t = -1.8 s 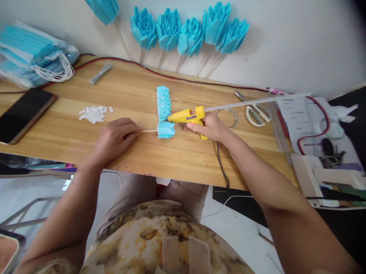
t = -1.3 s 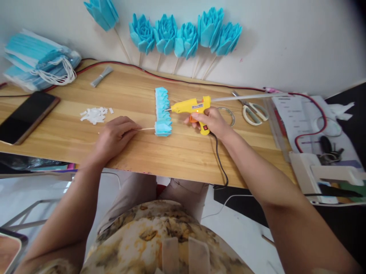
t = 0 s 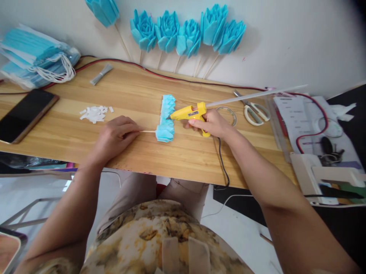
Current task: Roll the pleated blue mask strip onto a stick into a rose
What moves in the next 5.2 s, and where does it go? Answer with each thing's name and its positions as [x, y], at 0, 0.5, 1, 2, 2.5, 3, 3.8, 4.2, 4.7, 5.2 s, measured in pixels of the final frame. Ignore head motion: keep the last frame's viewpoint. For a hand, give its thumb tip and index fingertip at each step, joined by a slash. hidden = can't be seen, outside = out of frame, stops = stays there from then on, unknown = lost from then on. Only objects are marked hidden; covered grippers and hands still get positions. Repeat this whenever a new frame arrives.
yellow hot glue gun: [192, 113] [192, 113] [198, 105] [199, 112] [195, 115] [196, 114] [195, 113] [193, 116] [199, 107] [196, 110]
right hand: [187, 123]/[187, 126] [188, 122]/[188, 126] [193, 113]/[191, 122] [195, 121]/[196, 126] [192, 124]/[191, 128] [193, 123]/[193, 128] [190, 122]/[190, 126] [189, 124]/[189, 128] [193, 116]/[192, 123] [192, 119]/[191, 124]

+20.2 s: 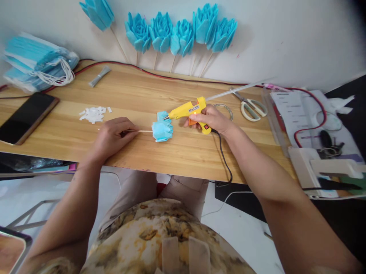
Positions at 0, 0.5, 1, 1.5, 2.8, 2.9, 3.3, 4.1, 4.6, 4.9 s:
wooden stick with pleated blue mask strip rose: [162, 129] [162, 132] [162, 132] [162, 132] [160, 135] [160, 135] [161, 136] [163, 137] [163, 135] [162, 131]
right hand: [187, 118]/[188, 124] [185, 121]/[185, 125] [184, 122]/[184, 128] [184, 122]/[184, 127] [188, 111]/[185, 123] [188, 112]/[185, 123] [189, 118]/[189, 126] [196, 112]/[196, 121] [193, 113]/[194, 122] [193, 113]/[194, 123]

